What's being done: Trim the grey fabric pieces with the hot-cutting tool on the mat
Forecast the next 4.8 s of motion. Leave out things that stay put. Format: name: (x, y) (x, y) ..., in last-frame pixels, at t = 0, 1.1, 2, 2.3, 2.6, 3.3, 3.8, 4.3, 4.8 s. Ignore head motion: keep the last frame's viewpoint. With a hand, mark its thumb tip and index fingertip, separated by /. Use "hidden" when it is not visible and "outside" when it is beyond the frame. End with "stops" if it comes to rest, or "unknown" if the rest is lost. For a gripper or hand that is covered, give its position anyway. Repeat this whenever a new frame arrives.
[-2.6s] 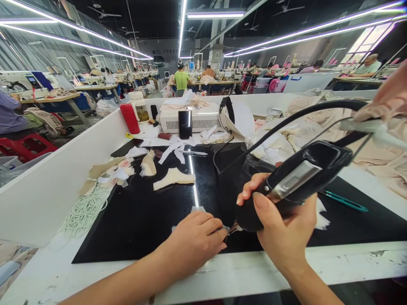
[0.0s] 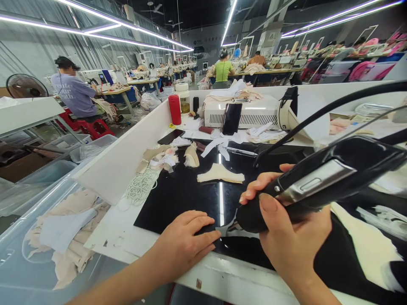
black corded hot-cutting tool: (317, 186) (307, 192) (364, 183) (349, 177) (332, 172) (334, 184) (330, 196) (377, 191) (376, 177)
sheer grey fabric piece: (228, 230) (222, 232) (245, 230) (244, 230) (242, 230) (242, 232) (236, 233) (241, 221) (236, 215)
left hand: (215, 244)/(220, 235) (211, 234)/(216, 230) (236, 242)/(252, 219) (235, 250)/(250, 219) (235, 255)/(250, 220) (232, 255)/(249, 219) (230, 254)/(253, 216) (222, 228)/(219, 226) (228, 211)/(234, 203)
right hand: (256, 190)/(283, 171) (250, 196)/(272, 175) (289, 181)/(321, 167) (280, 176)/(310, 163) (269, 175)/(299, 161) (269, 185)/(294, 169) (265, 197)/(284, 179) (307, 181)/(342, 168) (303, 175)/(333, 166)

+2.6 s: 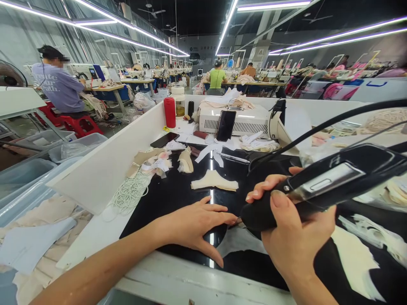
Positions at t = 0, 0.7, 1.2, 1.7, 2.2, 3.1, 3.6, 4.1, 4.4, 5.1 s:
black corded hot-cutting tool: (326, 186) (330, 198) (329, 212) (369, 207) (365, 192) (312, 185) (335, 188) (330, 190) (312, 188) (334, 202)
sheer grey fabric piece: (235, 240) (235, 242) (229, 243) (234, 230) (229, 224) (224, 225) (225, 224) (224, 226) stops
left hand: (228, 267)/(243, 229) (225, 268)/(242, 228) (223, 266)/(246, 225) (215, 238)/(212, 236) (222, 219)/(227, 211) (231, 258)/(233, 215) (231, 249)/(234, 213) (229, 248)/(233, 216) (230, 249)/(235, 217) (231, 248)/(238, 216)
right hand: (266, 186)/(293, 172) (267, 197)/(290, 181) (264, 211)/(282, 191) (304, 194)/(334, 181) (299, 188)/(325, 179) (265, 182)/(290, 180) (274, 185)/(304, 183) (274, 186)/(300, 184) (267, 185)/(289, 183) (278, 195)/(306, 192)

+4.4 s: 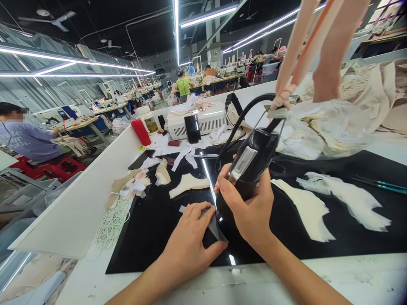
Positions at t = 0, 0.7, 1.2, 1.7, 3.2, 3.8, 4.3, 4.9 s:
black corded hot-cutting tool: (247, 169) (260, 176) (269, 178) (274, 173) (279, 165) (275, 177) (270, 186) (290, 167)
sheer grey fabric piece: (213, 225) (214, 225) (214, 224) (215, 216) (228, 224) (225, 225) (222, 228) (226, 229)
left hand: (221, 245)/(219, 212) (222, 244)/(221, 210) (222, 244)/(220, 211) (211, 226)/(214, 211) (221, 242)/(231, 232) (224, 262)/(232, 238) (227, 265)/(230, 242) (230, 253)/(235, 229)
right hand: (216, 177)/(233, 170) (224, 184)/(242, 175) (226, 188)/(247, 176) (234, 183)/(254, 174) (236, 180)/(256, 167) (232, 191)/(249, 174) (228, 201)/(244, 179) (244, 177)/(266, 166)

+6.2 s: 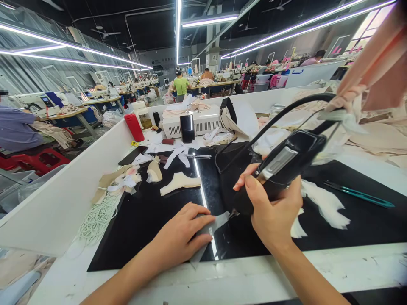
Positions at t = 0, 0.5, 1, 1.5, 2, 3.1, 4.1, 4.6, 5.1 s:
black corded hot-cutting tool: (280, 168) (281, 152) (296, 144) stops
sheer grey fabric piece: (212, 227) (209, 228) (203, 221) (188, 178) (185, 181) (179, 181) stops
sheer grey fabric piece: hidden hidden hidden hidden hidden hidden hidden (301, 191) (328, 168)
left hand: (208, 236)/(215, 221) (199, 220)/(201, 222) (197, 209)/(196, 212) (183, 181)/(183, 176) (177, 184)/(179, 185) (173, 181)/(176, 183) (270, 236)/(269, 222) (278, 240)/(273, 222) (277, 236)/(274, 221)
right hand: (243, 173)/(262, 167) (270, 177)/(303, 155) (204, 206)/(202, 206) (190, 176)/(192, 180) (190, 175)/(188, 179) (257, 222)/(249, 220) (287, 218)/(278, 223) (300, 194)/(295, 198) (346, 166)/(331, 172)

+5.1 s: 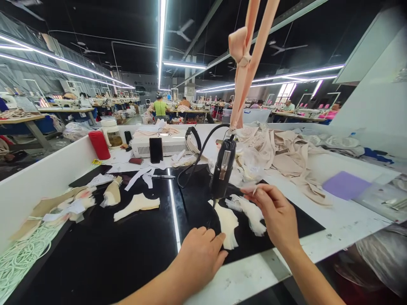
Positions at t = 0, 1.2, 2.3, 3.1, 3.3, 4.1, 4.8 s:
sheer grey fabric piece: (249, 189) (171, 267) (153, 259) (164, 252) (161, 246) stops
left hand: (225, 253)/(224, 239) (180, 246)/(175, 247) (159, 241)/(153, 242) (156, 246)/(162, 248) (156, 244)/(162, 245) stops

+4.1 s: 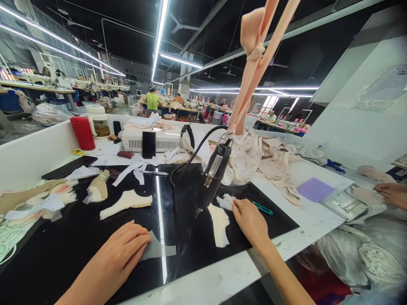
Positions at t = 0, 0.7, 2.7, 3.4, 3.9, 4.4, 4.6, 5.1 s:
translucent grey-white fabric piece: (227, 202) hidden hidden (240, 223) (164, 260) (162, 269) (159, 270) (159, 269)
left hand: (147, 245)/(153, 243) (146, 246)/(152, 242) (146, 244)/(152, 242) (146, 242)/(154, 239) (165, 262)/(167, 268) (154, 256)/(142, 265) (146, 255)/(132, 269) (142, 251)/(125, 268)

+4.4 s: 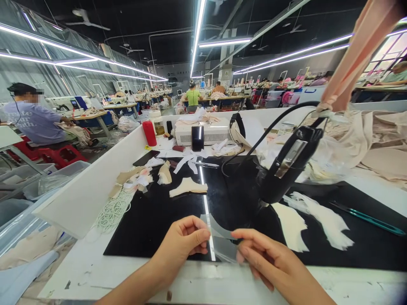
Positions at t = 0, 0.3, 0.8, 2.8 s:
left hand: (217, 232)/(205, 238) (210, 230)/(197, 238) (207, 225)/(192, 236) (220, 236)/(212, 239)
right hand: (235, 245)/(227, 236) (239, 251)/(240, 255) (242, 253)/(258, 270) (222, 229)/(220, 230)

